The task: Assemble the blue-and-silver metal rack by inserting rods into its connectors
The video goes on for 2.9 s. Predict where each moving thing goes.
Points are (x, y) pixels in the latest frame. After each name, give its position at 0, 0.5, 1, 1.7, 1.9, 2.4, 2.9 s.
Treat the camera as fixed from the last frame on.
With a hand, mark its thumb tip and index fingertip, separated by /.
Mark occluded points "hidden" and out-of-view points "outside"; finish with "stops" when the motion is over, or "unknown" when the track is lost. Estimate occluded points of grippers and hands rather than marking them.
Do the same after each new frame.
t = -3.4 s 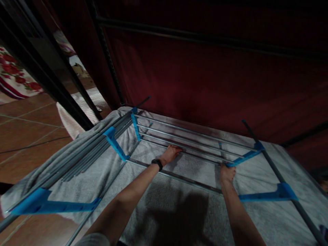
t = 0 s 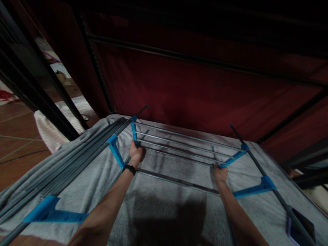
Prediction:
right hand: (215, 165)/(220, 165) (220, 165)/(230, 160) (221, 168)/(233, 161) unknown

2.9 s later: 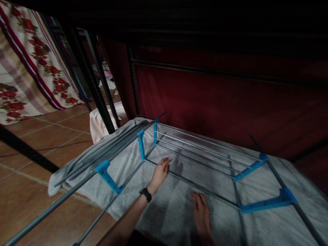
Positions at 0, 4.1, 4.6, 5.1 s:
silver metal rod: hidden (183, 107) (220, 104) (233, 107)
left hand: (167, 165)/(172, 161) (153, 120)/(147, 124) (176, 125)/(167, 129) (186, 135)/(179, 140)

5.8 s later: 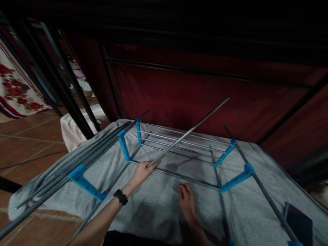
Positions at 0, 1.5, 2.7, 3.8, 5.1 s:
blue-and-silver metal rack: (174, 174) (174, 174) (174, 174) (171, 171) (173, 160)
silver metal rod: (186, 135) (172, 184) (166, 186) (168, 175) (168, 175)
left hand: (157, 164)/(151, 171) (137, 195)/(142, 191) (149, 188)/(150, 188) (131, 156)/(130, 156) (138, 161)/(136, 155)
right hand: (182, 192)/(176, 189) (201, 186)/(202, 180) unknown

